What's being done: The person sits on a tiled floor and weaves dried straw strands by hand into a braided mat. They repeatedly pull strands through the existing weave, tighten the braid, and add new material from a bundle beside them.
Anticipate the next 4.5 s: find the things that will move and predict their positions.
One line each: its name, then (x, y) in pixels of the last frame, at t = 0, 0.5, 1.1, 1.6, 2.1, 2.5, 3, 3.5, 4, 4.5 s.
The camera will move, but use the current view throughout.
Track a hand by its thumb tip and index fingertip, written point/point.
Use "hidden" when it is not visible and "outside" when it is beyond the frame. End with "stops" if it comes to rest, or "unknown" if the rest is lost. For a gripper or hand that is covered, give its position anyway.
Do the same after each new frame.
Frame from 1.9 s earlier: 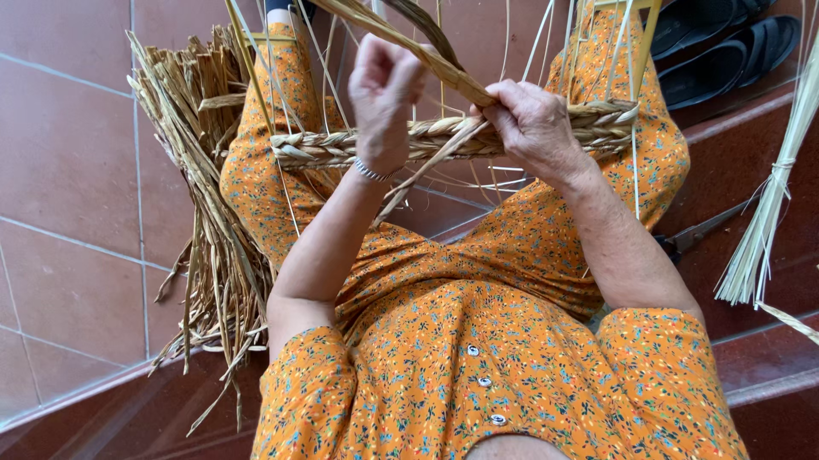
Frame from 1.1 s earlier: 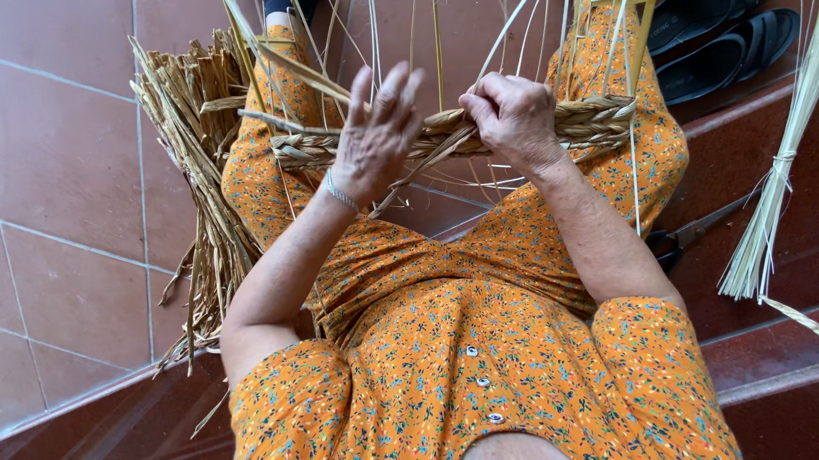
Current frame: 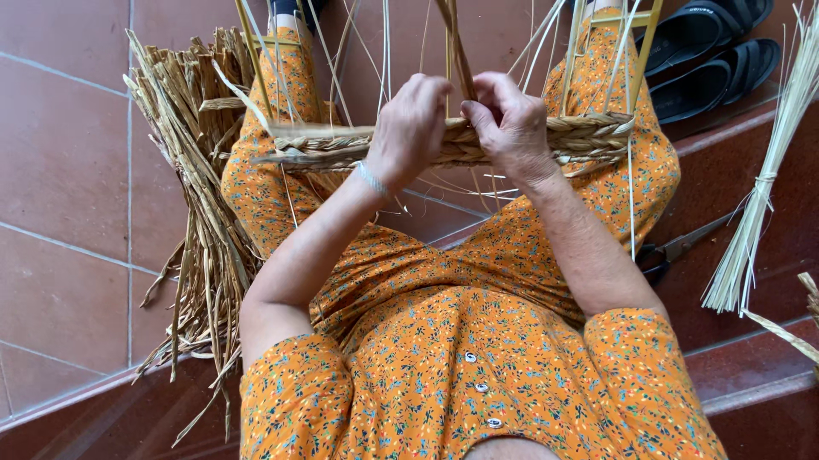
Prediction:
dried straw strand: hidden hidden hidden hidden hidden (171, 164) (365, 128) (368, 127) (353, 139) (374, 137)
left hand: (441, 108)/(447, 82) (447, 84)/(442, 61) (337, 101)/(340, 96) (316, 231)/(309, 234) (193, 126)/(189, 126) (226, 128)/(227, 128) (304, 147)/(295, 149) (310, 131)/(304, 132) (376, 193)/(355, 173) (350, 120)/(355, 100)
right hand: (467, 101)/(473, 85) (462, 118)/(455, 112) (449, 122)/(455, 108) (471, 118)/(476, 102) (482, 121)/(483, 101) (481, 112)/(477, 93) (500, 96)/(479, 86) (449, 110)/(450, 105) (456, 106)/(441, 102) (444, 125)/(437, 113)

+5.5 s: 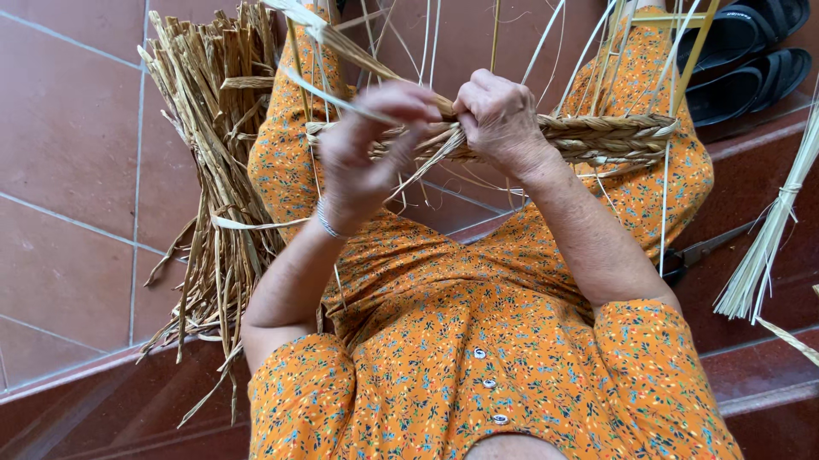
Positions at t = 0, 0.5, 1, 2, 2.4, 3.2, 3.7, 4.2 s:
left hand: (429, 132)/(423, 106) (392, 130)/(395, 127) (390, 149)/(392, 147) (361, 65)/(374, 76) (395, 128)/(394, 120) (340, 139)/(325, 137) (346, 141)/(346, 129) (440, 76)/(418, 56)
right hand: (460, 107)/(460, 107) (457, 98)/(468, 80) (450, 135)/(438, 111) (450, 109)/(451, 105) (443, 116)/(436, 117) (433, 96)/(458, 73) (433, 139)/(416, 114) (437, 114)/(428, 103)

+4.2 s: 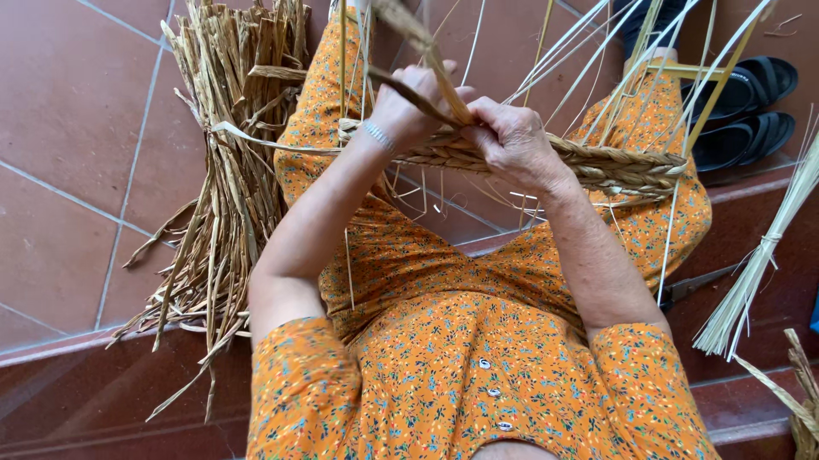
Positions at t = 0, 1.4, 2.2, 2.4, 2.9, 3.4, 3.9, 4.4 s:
left hand: (469, 93)/(450, 71) (390, 170)/(387, 170) (403, 144)/(403, 136) (394, 142)/(393, 133) (403, 72)/(408, 84) (404, 133)/(388, 87) (385, 130)/(372, 115) (316, 109)/(302, 115)
right hand: (467, 128)/(460, 116) (448, 109)/(457, 121) (439, 143)/(430, 123) (433, 128)/(429, 119) (442, 122)/(438, 113) (425, 134)/(427, 129) (431, 106)/(448, 80) (405, 137)/(404, 124)

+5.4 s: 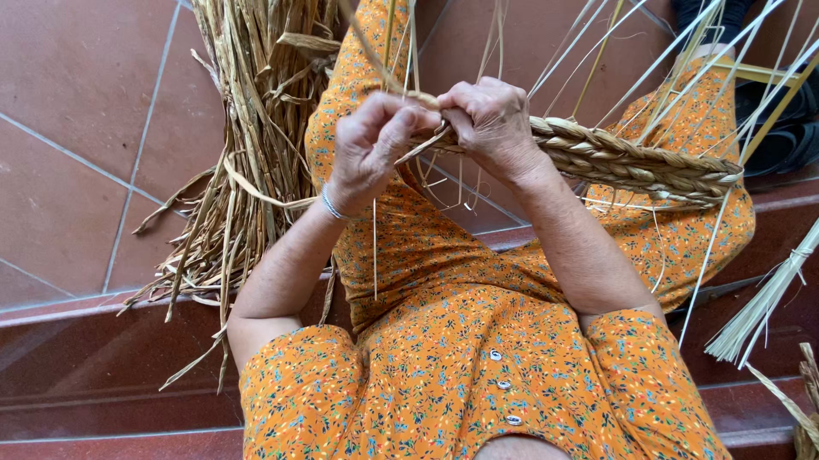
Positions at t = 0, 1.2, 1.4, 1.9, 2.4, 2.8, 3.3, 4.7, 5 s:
dried straw strand: hidden hidden hidden hidden hidden hidden (224, 56) (306, 105) (306, 99)
left hand: (414, 113)/(421, 109) (427, 114)/(425, 101) (451, 78)/(418, 71) (418, 135)/(416, 137) (394, 94)/(378, 90) (276, 58)/(261, 59) (233, 32)/(233, 36) (407, 99)/(398, 90) (396, 80)/(386, 78)
right hand: (448, 104)/(448, 104) (442, 100)/(436, 93) (449, 107)/(442, 101) (431, 91)/(430, 82) (433, 87)/(436, 91) (436, 92)/(440, 89) (438, 96)/(440, 91) (441, 98)/(443, 95) (441, 111)/(442, 108)

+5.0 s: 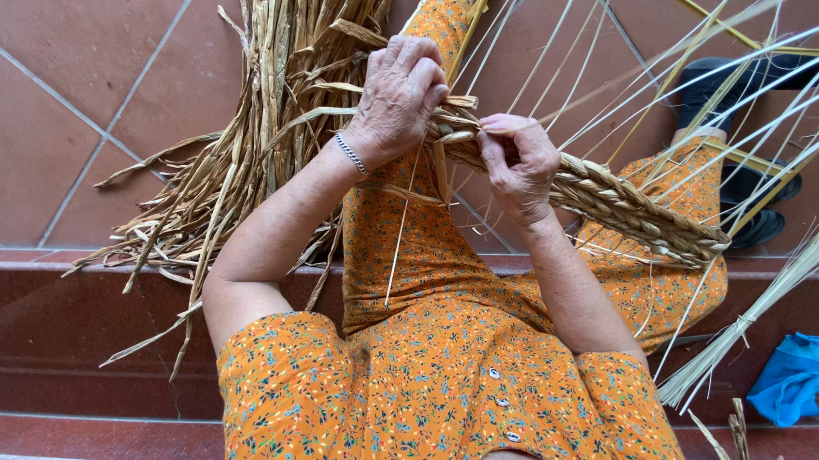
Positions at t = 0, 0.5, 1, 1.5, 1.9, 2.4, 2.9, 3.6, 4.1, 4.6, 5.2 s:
dried straw strand: (352, 88) (335, 114) (315, 92) (348, 86) hidden hidden hidden hidden hidden hidden hidden
left hand: (447, 91)/(437, 88) (468, 124)/(470, 106) (474, 120)/(470, 113) (437, 166)/(445, 155) (446, 89)/(441, 83) (440, 84)/(444, 105) (419, 97)/(407, 87) (346, 90)/(340, 85) (434, 49)/(429, 14) outside (458, 48)/(479, 22)
right hand: (484, 132)/(488, 129) (480, 140)/(486, 137) (491, 111)/(493, 112) (474, 98)/(466, 92) (474, 113)/(468, 100) (472, 99)/(473, 91) (462, 94)/(464, 103) (441, 118)/(442, 98) (469, 79)/(481, 63) (474, 76)/(493, 52) (466, 74)/(465, 49)

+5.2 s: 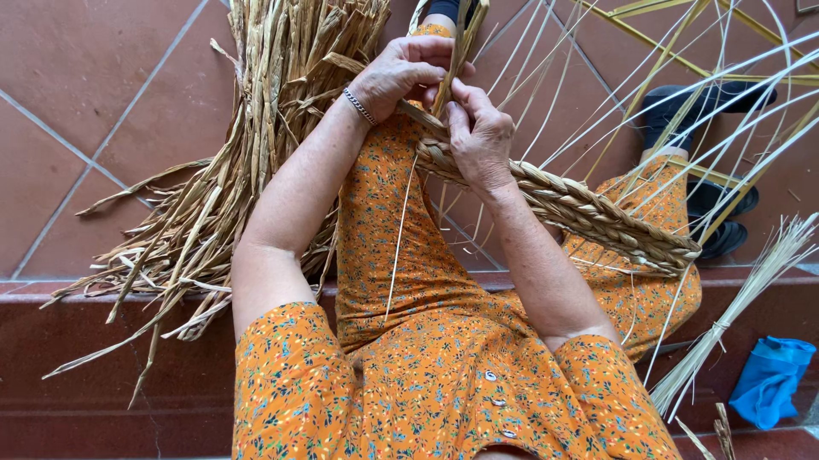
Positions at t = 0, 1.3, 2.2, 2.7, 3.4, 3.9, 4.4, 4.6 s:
braided straw mat on frame: (557, 204) (555, 197) (550, 195) (560, 195) (563, 202) (554, 200) (536, 220) (559, 177)
left hand: (443, 78)/(462, 56) (394, 72)/(399, 83) (368, 90)/(375, 94) (373, 92)/(376, 89) (216, 63)/(251, 71) (114, 71)/(161, 81) (807, 243)/outside (646, 276)/(715, 165)
right hand: (452, 102)/(450, 80) (453, 74)/(450, 65) (463, 6)/outside outside outside/(663, 17) (652, 11)/(629, 25) (462, 126)/(473, 103) (556, 136)/(573, 126)

